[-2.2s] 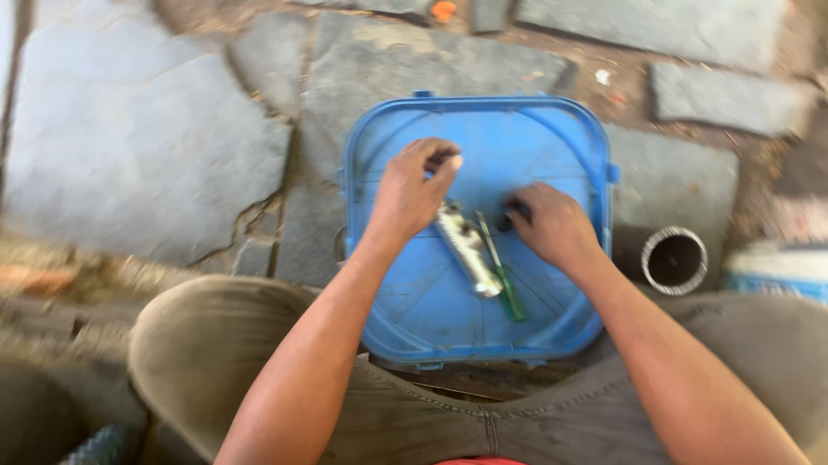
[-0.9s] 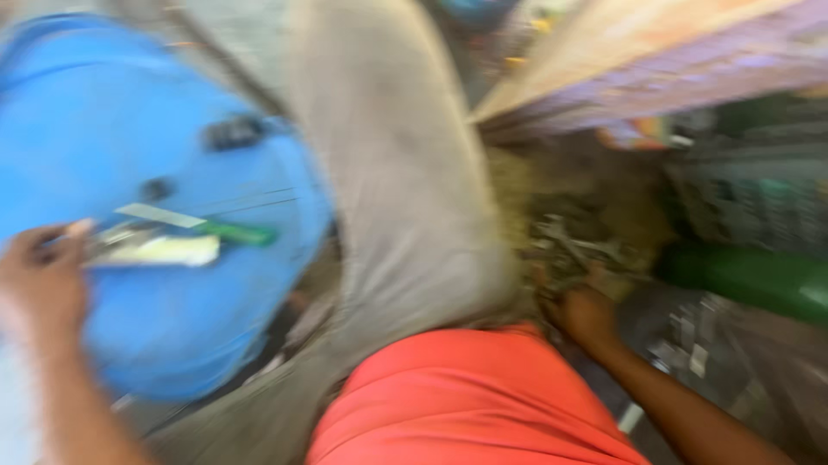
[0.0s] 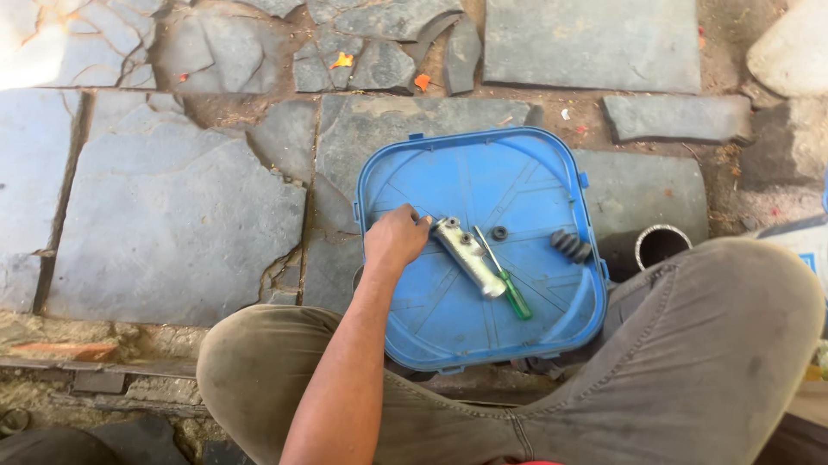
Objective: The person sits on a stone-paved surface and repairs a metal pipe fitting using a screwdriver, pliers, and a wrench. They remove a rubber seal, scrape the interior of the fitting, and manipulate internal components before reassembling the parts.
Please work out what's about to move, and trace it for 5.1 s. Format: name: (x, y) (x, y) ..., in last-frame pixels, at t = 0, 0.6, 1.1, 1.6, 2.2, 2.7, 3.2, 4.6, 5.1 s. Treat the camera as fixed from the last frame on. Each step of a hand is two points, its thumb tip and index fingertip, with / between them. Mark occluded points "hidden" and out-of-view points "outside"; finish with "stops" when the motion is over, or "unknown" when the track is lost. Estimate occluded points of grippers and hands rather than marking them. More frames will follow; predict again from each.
silver metal cylinder fitting: (468, 257) (468, 257) (468, 257) (468, 257) (449, 230) (462, 209) (461, 204) (454, 203) (454, 203)
red-handled pliers: hidden hidden hidden hidden (509, 230) (483, 201) (487, 211) (557, 173) (542, 176)
left hand: (428, 218)/(413, 219) (417, 229)/(410, 230) (424, 227)/(411, 229) (411, 228)/(411, 227) (422, 227)/(414, 229) (457, 192)/(456, 189) (466, 217)/(446, 201) (465, 196)/(467, 184) (485, 206)/(479, 206)
right hand: (586, 243)/(593, 245) (620, 275)/(622, 265) (685, 315)/(682, 301) (718, 320)/(703, 279) (449, 262)/(469, 232) (459, 218)/(475, 199) (460, 225)/(465, 202) (656, 129)/(603, 141) (650, 136)/(588, 141)

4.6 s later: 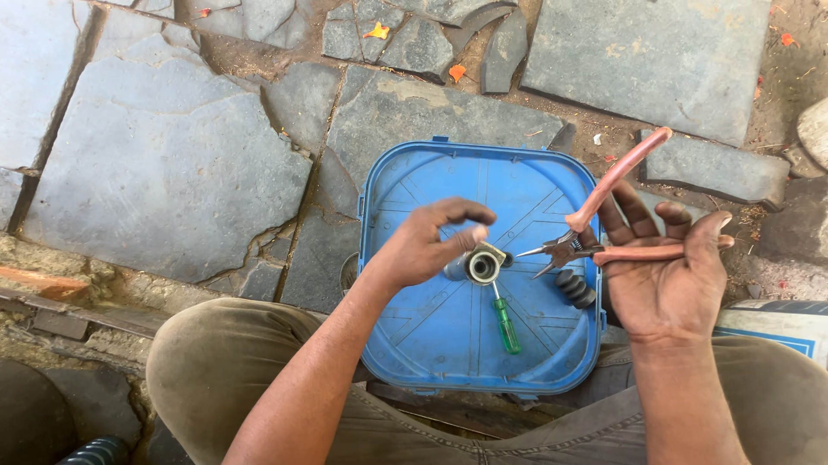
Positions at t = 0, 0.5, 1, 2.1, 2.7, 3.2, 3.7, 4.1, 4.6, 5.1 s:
silver metal cylinder fitting: (476, 265) (476, 265) (476, 265) (476, 265) (475, 264) (472, 264) (463, 264) (460, 265) stops
red-handled pliers: (598, 234) (581, 237) (594, 244) (658, 218) (537, 241) (505, 254) (492, 264) (478, 275) (458, 278) (464, 276)
left hand: (488, 236)/(492, 219) (508, 263)/(500, 258) (511, 274)/(507, 272) (487, 286)/(473, 200) (493, 280)/(502, 246) (493, 279)/(494, 257) (490, 276)/(495, 250) (497, 271)/(501, 242) stops
right hand: (730, 217)/(663, 215) (724, 229)/(646, 215) (739, 230)/(675, 207) (781, 232)/(784, 113) (572, 245)/(586, 157) (521, 269)/(533, 191) (503, 265)/(500, 224) (490, 285)/(475, 256) (477, 280)/(480, 253) (483, 281)/(496, 253)

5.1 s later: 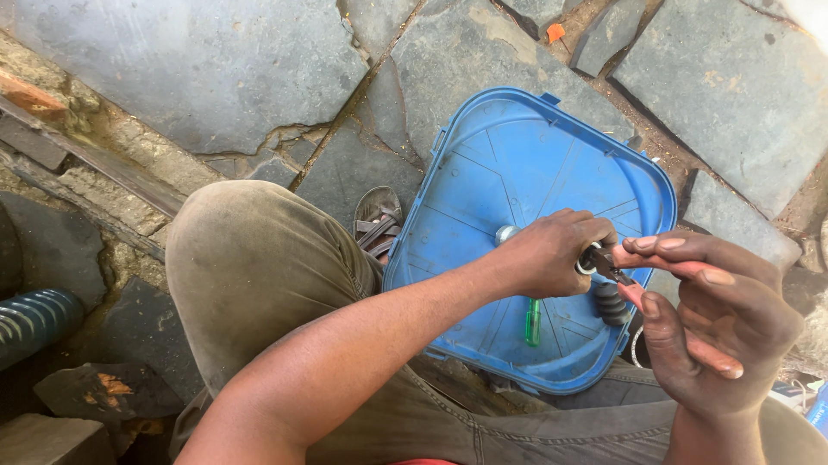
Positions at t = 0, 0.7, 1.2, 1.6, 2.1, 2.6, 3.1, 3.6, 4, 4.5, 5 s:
red-handled pliers: (633, 278) (645, 271) (641, 269) (652, 265) (656, 263) (661, 268) (651, 272) (663, 258) stops
left hand: (585, 278)/(606, 252) (585, 278)/(607, 252) (583, 275)/(605, 249) (581, 278)/(603, 253) (582, 274)/(603, 247) (580, 274)/(600, 250) (580, 272)/(600, 248) (579, 273)/(600, 247) (577, 266)/(596, 244) (576, 264)/(597, 240) (573, 273)/(595, 249)
right hand: (646, 290)/(712, 272) (670, 276)/(737, 252) (674, 268)/(745, 252) (699, 278)/(739, 253) (738, 272)/(747, 259) (781, 287)/(748, 256) (700, 285)/(741, 278) (745, 270)/(764, 234) (747, 269)/(751, 245) (746, 274)/(745, 253) (742, 285)/(735, 271)

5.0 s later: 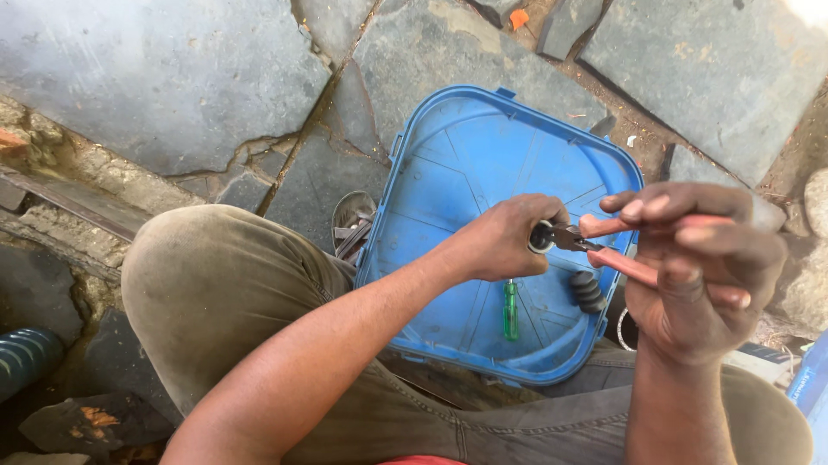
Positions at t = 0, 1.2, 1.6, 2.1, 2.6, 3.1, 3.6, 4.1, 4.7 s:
red-handled pliers: (605, 245) (605, 246) (591, 249) (588, 247) (584, 258) (597, 253) (594, 255) (593, 255) (588, 263)
right hand: (681, 265)/(675, 250) (741, 273)/(699, 214) (674, 279)/(665, 194) (679, 257)/(654, 217) (659, 272)/(644, 264) (708, 292)/(688, 236) (696, 284)/(675, 244) (686, 281)/(670, 244) (661, 302)/(633, 274)

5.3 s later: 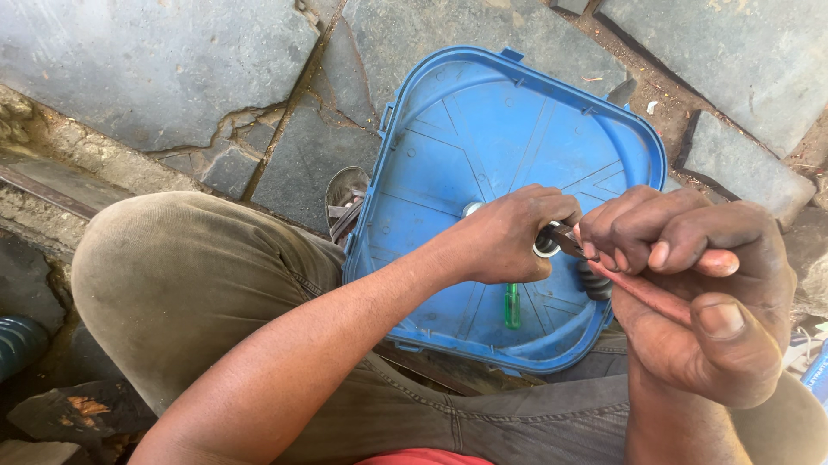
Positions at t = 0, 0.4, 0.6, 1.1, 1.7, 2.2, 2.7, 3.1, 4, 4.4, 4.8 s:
red-handled pliers: (605, 265) (601, 265) (603, 266) (627, 256) (615, 259) (611, 263) (597, 274) (606, 268) (615, 253) stops
right hand: (712, 305)/(673, 279) (691, 309)/(660, 277) (692, 304)/(669, 280) (780, 284)/(727, 263) (736, 307)/(696, 248) (729, 298)/(679, 255) (690, 340)/(647, 295) (719, 324)/(668, 272) (744, 285)/(685, 246) (736, 292)/(677, 251) (736, 286)/(683, 252)

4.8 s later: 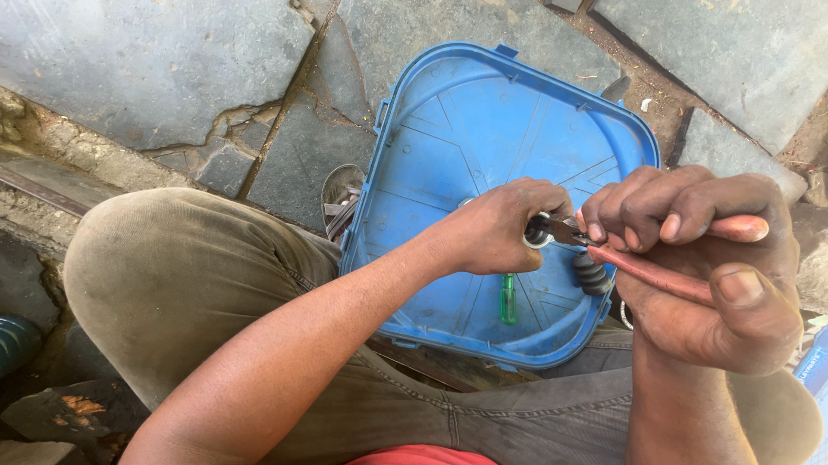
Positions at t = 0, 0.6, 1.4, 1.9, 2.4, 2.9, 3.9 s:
right hand: (729, 275)/(677, 243) (726, 272)/(680, 248) (718, 265)/(674, 253) (711, 267)/(672, 255) (742, 263)/(696, 252) (763, 260)/(712, 248) (754, 270)/(713, 164)

